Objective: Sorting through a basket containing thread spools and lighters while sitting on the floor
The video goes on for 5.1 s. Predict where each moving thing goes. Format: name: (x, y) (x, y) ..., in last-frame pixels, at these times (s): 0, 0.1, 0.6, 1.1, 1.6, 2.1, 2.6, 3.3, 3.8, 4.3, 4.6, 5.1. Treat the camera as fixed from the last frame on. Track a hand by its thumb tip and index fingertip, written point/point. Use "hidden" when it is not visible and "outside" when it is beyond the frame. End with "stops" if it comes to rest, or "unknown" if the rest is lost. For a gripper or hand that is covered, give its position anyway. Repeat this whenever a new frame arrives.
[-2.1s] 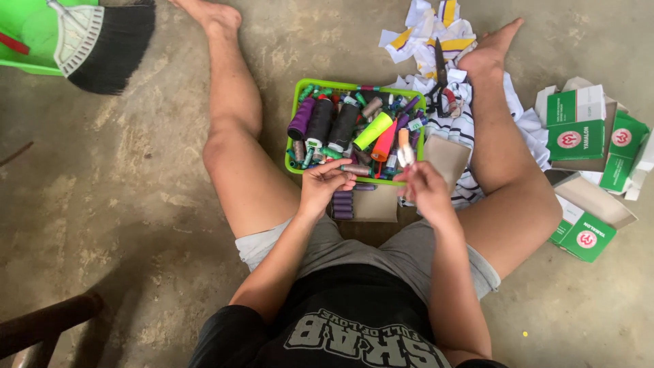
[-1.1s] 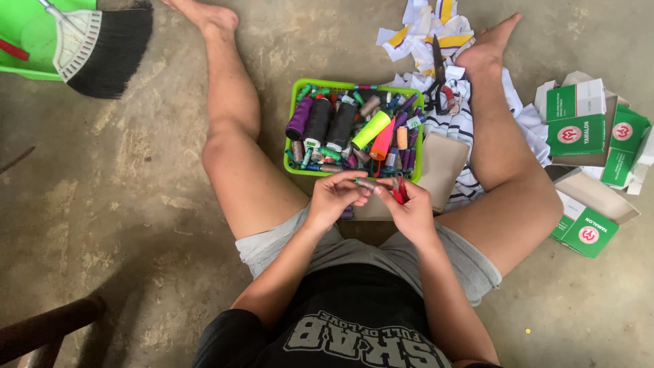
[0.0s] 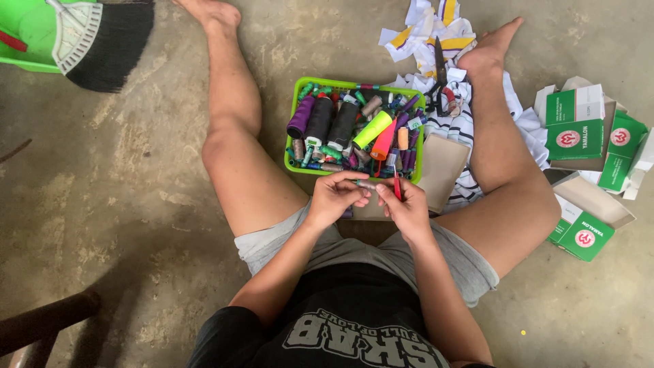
grey thread spool: (366, 185) (365, 184) (360, 169) (365, 169) (364, 169) (365, 166) (375, 163) (391, 162) (402, 158) (385, 164) (368, 206) (361, 191)
red thread snips: (398, 184) (394, 182) (396, 180) (384, 184) (379, 180) (412, 144) (413, 153) stops
left hand: (366, 193)/(369, 175) (366, 191)/(367, 174) (357, 178)/(357, 160) (362, 179)/(360, 159) (362, 178)/(361, 159) (359, 176)/(359, 158) (364, 174)/(366, 154) (389, 156)/(391, 156) (365, 195)/(365, 196) (354, 195)/(352, 198) (352, 197)/(350, 199) (351, 206)/(345, 211)
right hand: (379, 186)/(378, 184) (379, 185)/(378, 182) (385, 188)/(391, 167) (382, 183)/(378, 169) (382, 181)/(374, 171) (403, 155)/(418, 135) (388, 168)/(390, 157) (396, 167)/(400, 157) (412, 165)/(410, 164) (392, 174)/(395, 167) (382, 210)/(379, 204) (371, 198)/(373, 194)

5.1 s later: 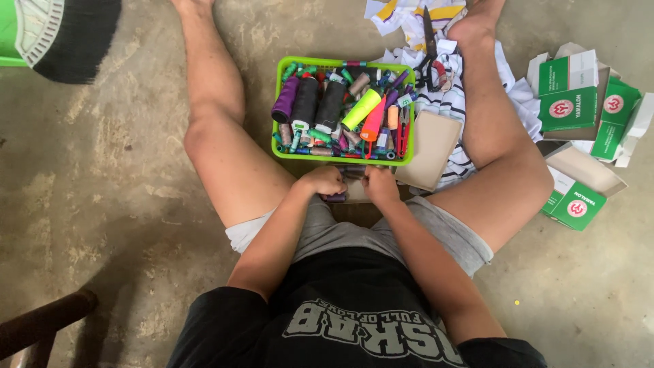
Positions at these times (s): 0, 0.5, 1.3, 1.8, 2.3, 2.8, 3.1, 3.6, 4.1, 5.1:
grey thread spool: (321, 151) (321, 151) (321, 151) (321, 151) (321, 151) (321, 151) (321, 151) (323, 151) (324, 147) (339, 158)
neon yellow thread cone: (361, 108) (361, 108) (361, 108) (365, 88) (364, 106) stops
left hand: (345, 190)/(339, 195) (346, 191)/(342, 196) (374, 125)/(364, 106) (369, 106)/(352, 91) (352, 150)/(354, 147) (310, 157)/(307, 152) (316, 158)/(318, 150) (316, 160)/(315, 149) (317, 158)/(313, 151) (334, 163)/(334, 156)
right hand: (364, 180)/(367, 177) (361, 182)/(363, 180) (385, 168)/(382, 160) (380, 170)/(378, 165) (379, 169)/(377, 164) (377, 169)/(375, 165) (376, 168)/(375, 165) (375, 169)/(374, 165) (370, 170)/(367, 161) (355, 146)/(348, 140)

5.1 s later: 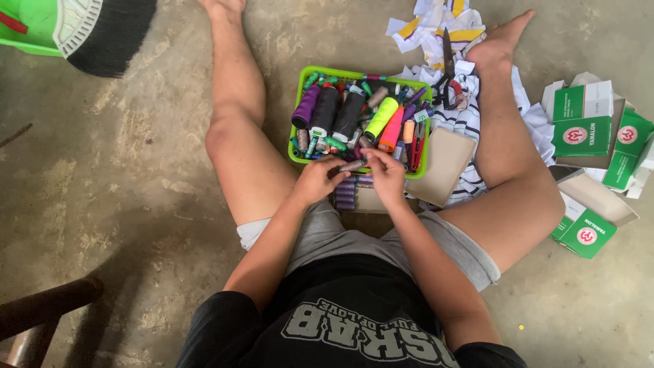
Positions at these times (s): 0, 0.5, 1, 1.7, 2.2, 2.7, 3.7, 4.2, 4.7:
grey thread spool: (353, 166) (345, 155) (365, 192) (380, 155) (378, 160) (373, 158) (375, 166) stops
left hand: (348, 171)/(349, 163) (342, 165)/(340, 158) (364, 197)/(367, 188) (393, 349)/(454, 337) (421, 265)/(454, 250) (430, 218)/(443, 210) (377, 174)/(381, 151) (374, 166)/(375, 161) (371, 160)/(373, 160)
right hand: (370, 155)/(363, 149) (403, 180)/(407, 168) (377, 189)/(375, 176) (389, 163)/(388, 155) (380, 166)/(381, 155) (378, 166)/(378, 156) (384, 173)/(384, 161) (378, 174)/(378, 163) (377, 173)/(376, 163)

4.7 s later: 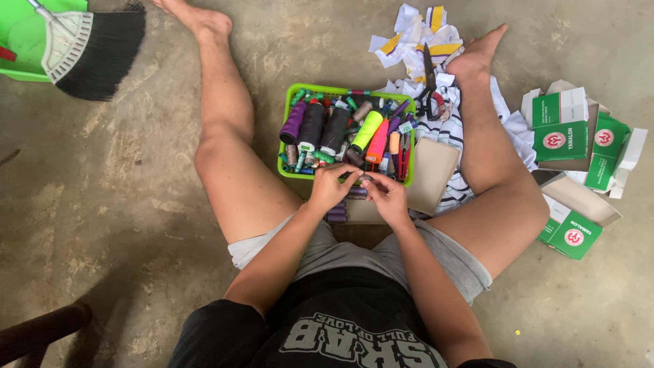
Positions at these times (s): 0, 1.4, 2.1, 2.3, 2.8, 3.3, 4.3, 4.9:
grey thread spool: (364, 178) (361, 183) (358, 169) (357, 168) (361, 177) (361, 169) (376, 163) (360, 164)
left hand: (359, 170)/(361, 170) (356, 174)/(360, 171) (360, 175)/(360, 164) (359, 172)/(357, 172) (359, 181)/(362, 173) (363, 178)/(360, 167) (356, 179)/(360, 171) (362, 174)/(358, 152)
right hand: (366, 183)/(365, 174) (360, 189)/(361, 177) (366, 181)/(365, 176) (364, 182)/(363, 178) (370, 180)/(368, 173) (370, 180)/(372, 175) (384, 172)/(384, 163) (368, 176)/(370, 165)

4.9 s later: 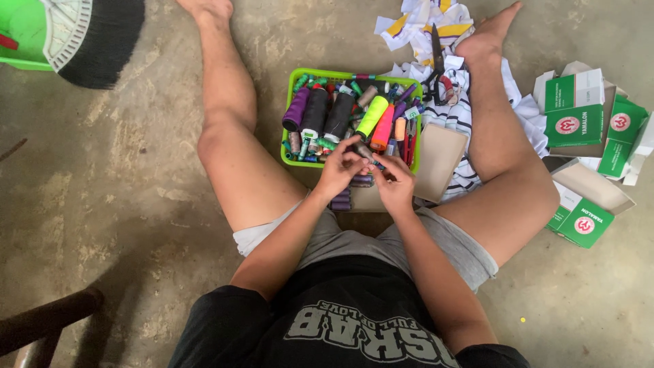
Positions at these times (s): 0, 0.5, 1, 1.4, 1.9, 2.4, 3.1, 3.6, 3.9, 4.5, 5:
left hand: (367, 162)/(363, 139) (364, 160)/(366, 144) (363, 158)/(364, 148) (362, 159)/(364, 147) (356, 160)/(356, 148) (362, 160)/(364, 156) (362, 161)/(367, 163) stops
right hand: (373, 165)/(375, 153) (378, 165)/(379, 153) (371, 165)/(369, 156) (374, 164)/(374, 155) (372, 166)/(372, 157) (377, 164)/(377, 155) (380, 162)/(381, 157) (384, 160)/(382, 158) (384, 159)/(381, 160) (393, 156)/(400, 143) (381, 163)/(379, 159)

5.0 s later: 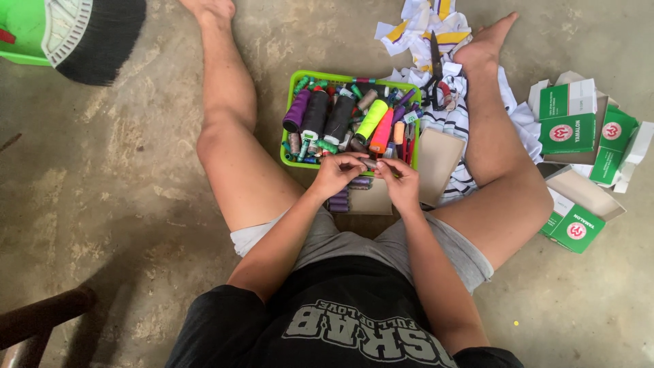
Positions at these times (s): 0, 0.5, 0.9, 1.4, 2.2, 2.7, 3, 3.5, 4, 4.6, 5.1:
red thread snips: (408, 147) (408, 147) (408, 147) (406, 149) (405, 150) (406, 146) (409, 143) (409, 149) (404, 157) stops
right hand: (380, 164)/(378, 160) (395, 156)/(397, 151) (387, 158)/(395, 150) (399, 164)/(408, 150) (402, 156)/(407, 153) (404, 154)/(408, 155) (410, 153)/(414, 153) (415, 154)/(412, 151) (383, 161)/(387, 169) (374, 168)/(386, 171) (377, 165)/(387, 169)

